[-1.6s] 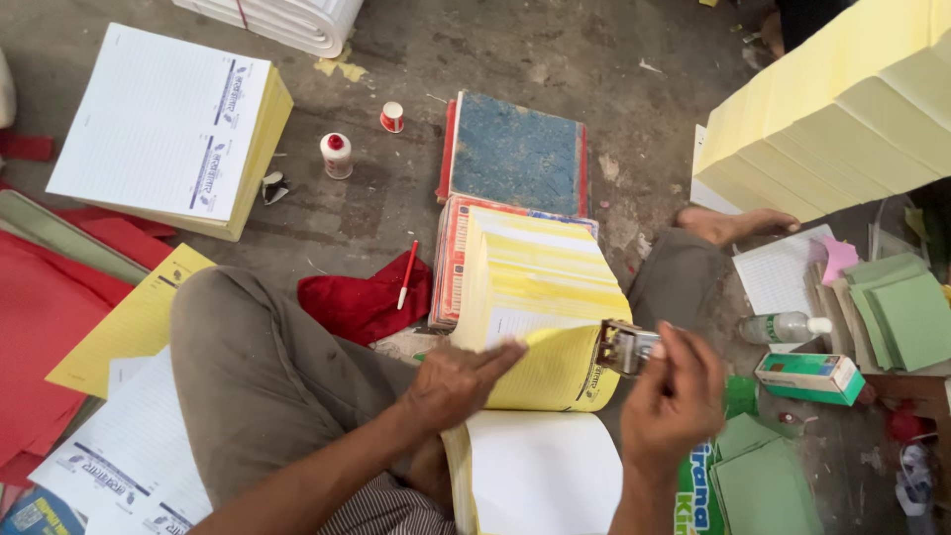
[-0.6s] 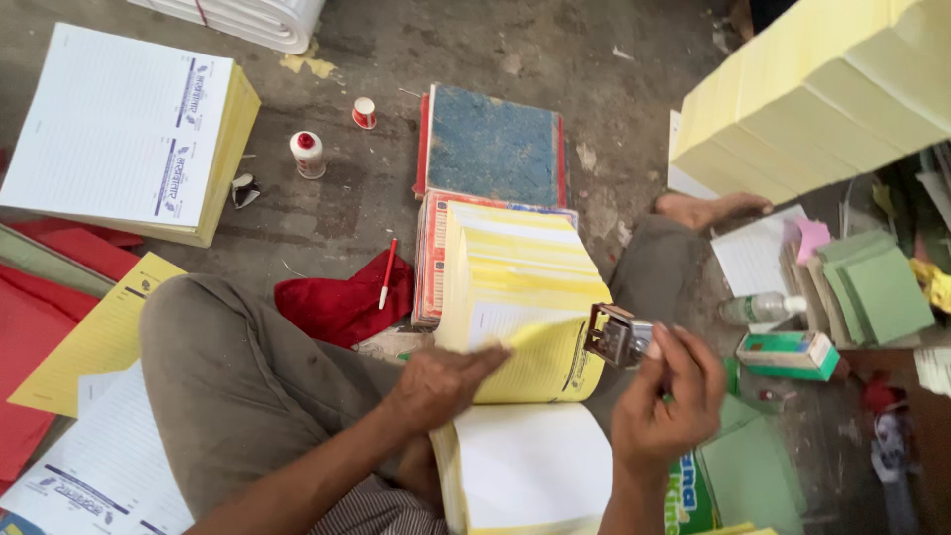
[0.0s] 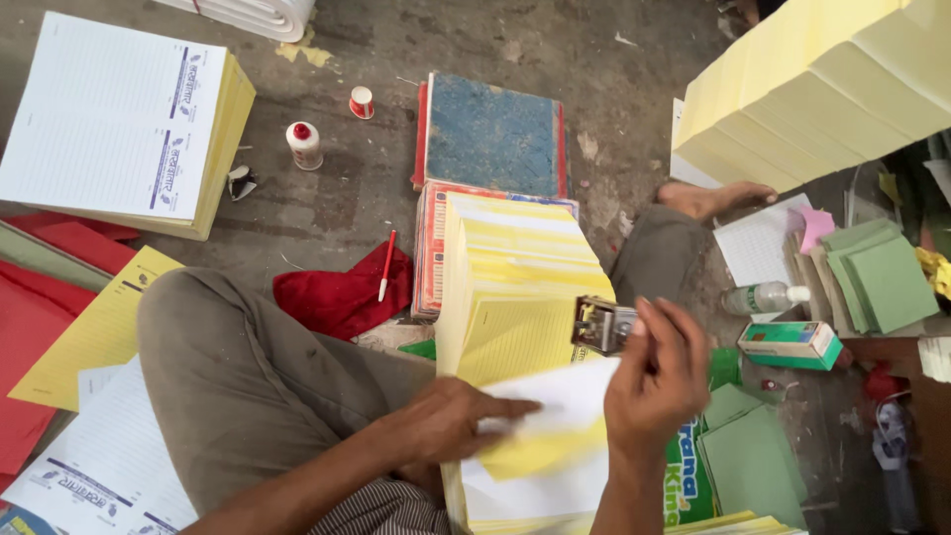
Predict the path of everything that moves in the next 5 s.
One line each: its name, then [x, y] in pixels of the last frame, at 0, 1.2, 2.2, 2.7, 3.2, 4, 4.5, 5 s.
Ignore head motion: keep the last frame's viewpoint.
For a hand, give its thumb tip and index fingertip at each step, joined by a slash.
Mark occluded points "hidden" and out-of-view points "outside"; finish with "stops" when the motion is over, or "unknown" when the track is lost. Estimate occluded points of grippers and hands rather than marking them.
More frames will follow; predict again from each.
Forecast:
metal numbering stamp: [605, 325] [591, 335] [615, 332] [611, 334] [615, 332] [586, 334] [594, 337] [596, 331]
left hand: [504, 417]/[527, 389] [482, 347]/[497, 315] [482, 399]/[512, 366] [484, 374]/[512, 350] [479, 372]/[508, 344] [476, 344]/[497, 315] [473, 349]/[496, 323] [467, 345]/[497, 320]
right hand: [641, 333]/[643, 316] [616, 322]/[614, 303] [655, 330]/[658, 314] [645, 340]/[646, 323] [651, 340]/[652, 328] [614, 329]/[611, 307] [622, 329]/[620, 309] [625, 328]/[625, 311]

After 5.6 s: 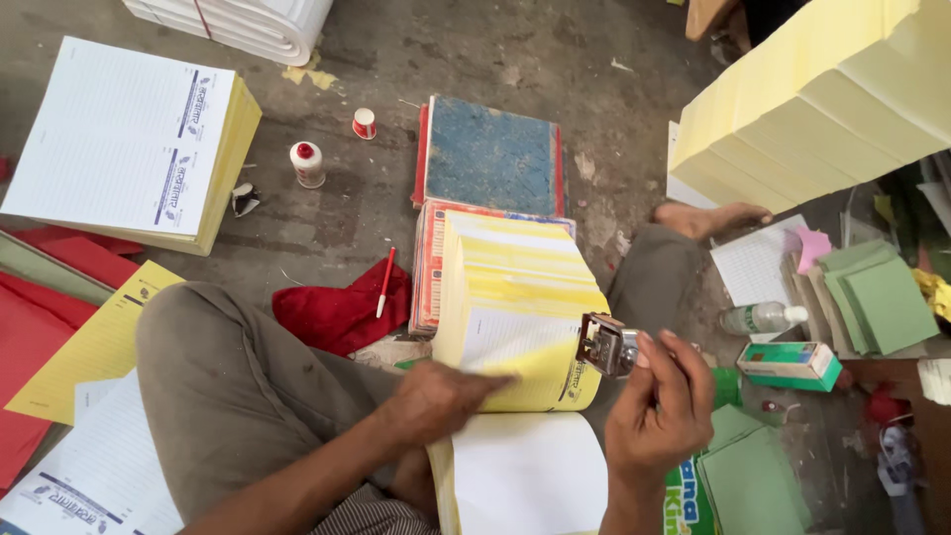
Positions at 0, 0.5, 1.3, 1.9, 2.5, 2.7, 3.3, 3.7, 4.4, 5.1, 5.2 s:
left hand: [484, 392]/[512, 364] [481, 406]/[512, 373] [463, 348]/[494, 324] [485, 382]/[512, 354] [498, 425]/[524, 377] [467, 352]/[498, 325] [478, 391]/[511, 369] [472, 346]/[503, 328] [495, 425]/[522, 379] [467, 355]/[500, 330] [476, 376]/[504, 351]
right hand: [646, 352]/[646, 337] [640, 348]/[639, 332] [624, 340]/[623, 322] [648, 347]/[646, 332] [632, 342]/[632, 323] [622, 340]/[619, 320] [642, 350]/[643, 334] [640, 341]/[639, 325] [630, 342]/[630, 323] [625, 346]/[622, 326] [648, 352]/[646, 335]

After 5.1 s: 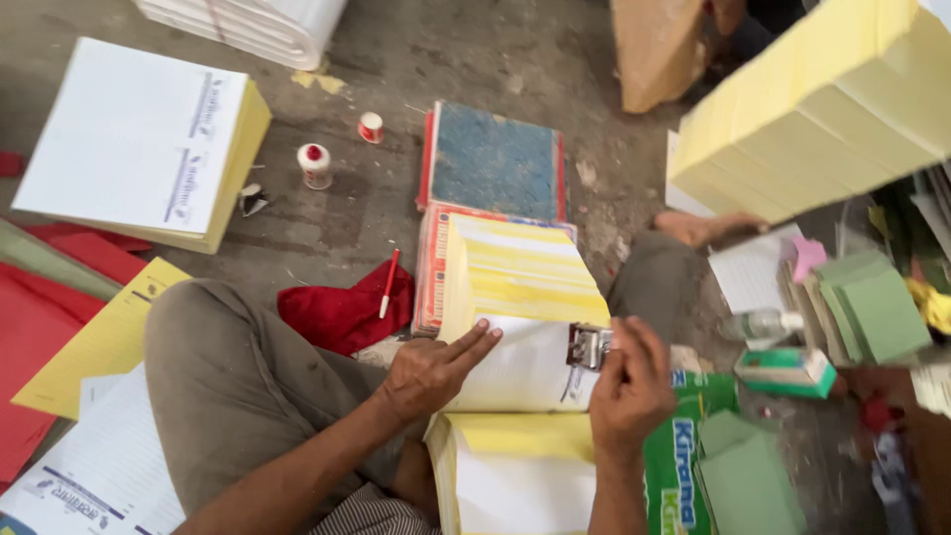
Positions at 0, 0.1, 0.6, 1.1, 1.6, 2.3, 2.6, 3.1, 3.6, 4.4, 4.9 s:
metal numbering stamp: [590, 346] [605, 345] [604, 345] [601, 336] [590, 329] [580, 342] [594, 330] [587, 334] [584, 336] [597, 329] [594, 322]
left hand: [466, 356]/[498, 330] [474, 376]/[502, 351] [481, 389]/[507, 362] [480, 402]/[508, 369] [486, 417]/[512, 379] [481, 373]/[498, 337] [496, 416]/[518, 370] [491, 414]/[511, 365] [492, 400]/[509, 354] [476, 381]/[504, 353] [478, 393]/[505, 364]
right hand: [620, 344]/[617, 324] [642, 349]/[640, 332] [641, 348]/[640, 333] [637, 346]/[636, 329] [628, 338]/[626, 321] [609, 331]/[603, 313] [631, 334]/[626, 319] [623, 331]/[616, 310] [612, 329]/[609, 308] [636, 332]/[631, 317] [636, 331]/[628, 314]

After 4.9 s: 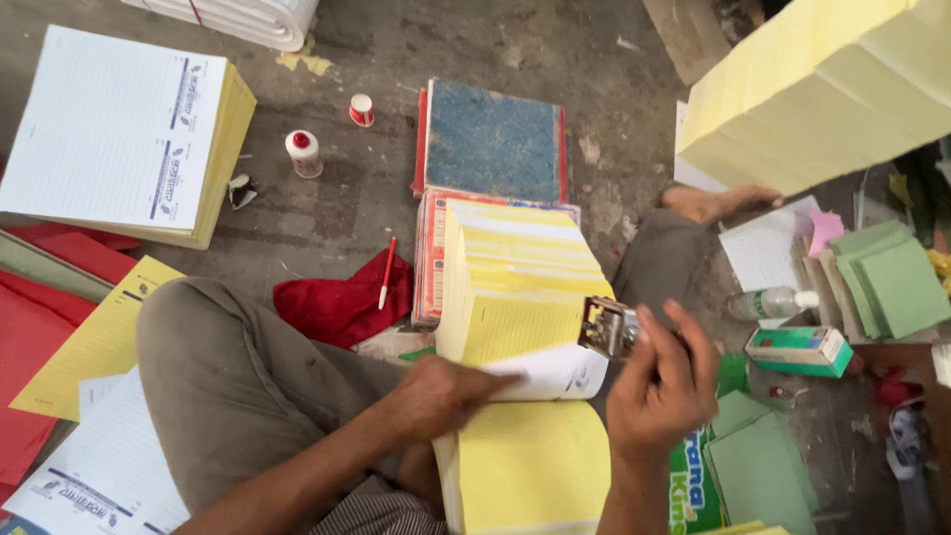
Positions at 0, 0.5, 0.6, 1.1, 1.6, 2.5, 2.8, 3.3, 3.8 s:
metal numbering stamp: [609, 327] [603, 327] [596, 336] [594, 339] [590, 339] [613, 337] [612, 344] [612, 346] [591, 353]
left hand: [486, 394]/[515, 365] [488, 411]/[520, 378] [499, 397]/[514, 352] [498, 393]/[512, 350] [484, 360]/[502, 323] [484, 467]/[518, 440] [474, 378]/[481, 360] [497, 405]/[483, 405] [465, 354]/[460, 349]
right hand: [652, 337]/[645, 320] [646, 337]/[641, 319] [628, 332]/[622, 313] [624, 327]/[613, 308] [621, 330]/[612, 307] [646, 329]/[646, 311] [643, 342]/[640, 323] [639, 343]/[634, 327] [613, 356]/[608, 340]

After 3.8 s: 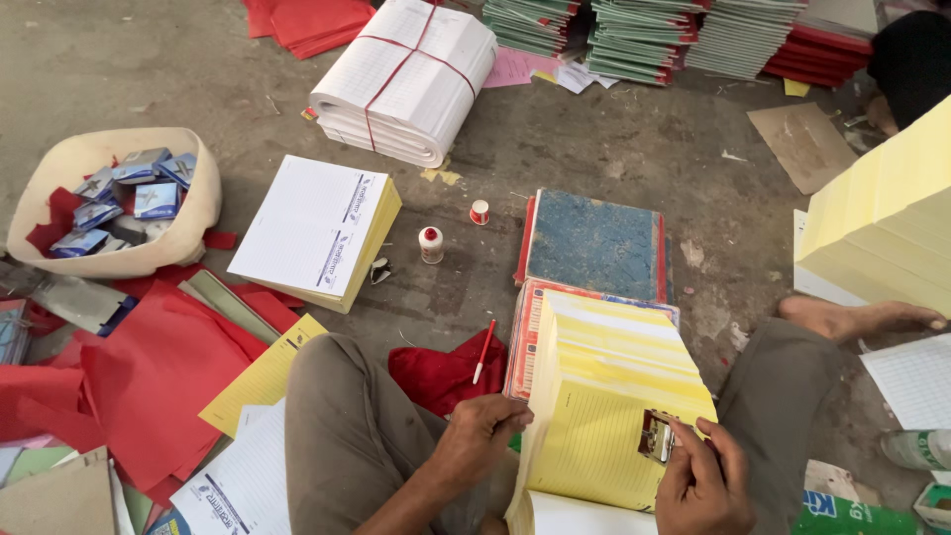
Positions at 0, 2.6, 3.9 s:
metal numbering stamp: [660, 437] [656, 427] [689, 438]
stack of alternating yellow and white forms: [609, 431] [611, 385] [616, 432]
left hand: [526, 419]/[522, 413] [509, 212]/[515, 185] [584, 424]/[592, 395]
right hand: [685, 444]/[679, 425] [645, 420]/[646, 413] [714, 438]/[716, 422]

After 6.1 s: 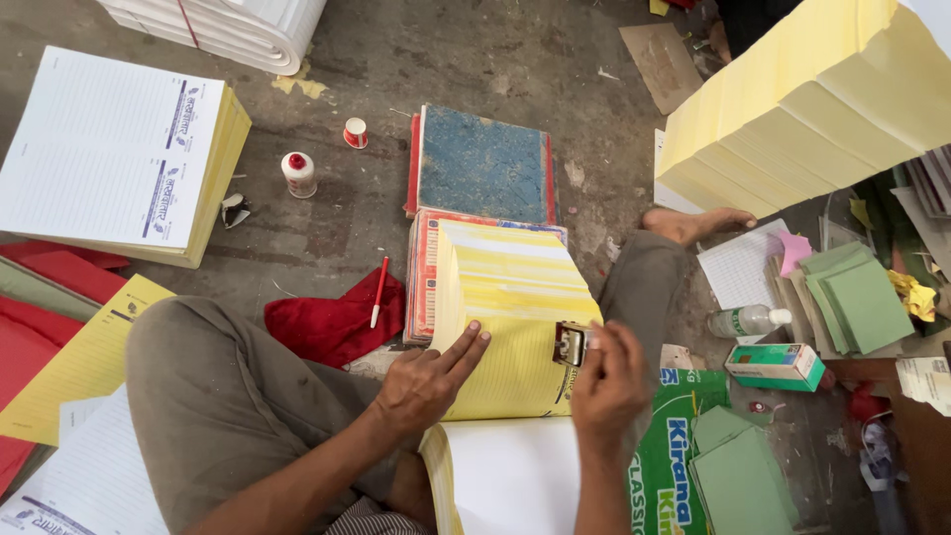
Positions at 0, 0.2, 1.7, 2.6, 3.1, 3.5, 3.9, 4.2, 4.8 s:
metal numbering stamp: [572, 345] [593, 341] [600, 347] [606, 338] [599, 334] [589, 341] [634, 333] [606, 348] [590, 332]
left hand: [451, 363]/[480, 331] [463, 371]/[489, 350] [493, 433]/[517, 382] [476, 385]/[508, 366] [451, 357]/[480, 334] [451, 360]/[479, 333] [485, 412]/[511, 390] [478, 357]/[487, 325] [502, 436]/[525, 382]
right hand: [601, 331]/[600, 316] [624, 341]/[622, 325] [631, 342]/[633, 325] [643, 347]/[641, 331] [636, 343]/[637, 330] [617, 338]/[620, 328] [672, 343]/[677, 330] [639, 335]/[641, 319] [625, 334]/[626, 317]

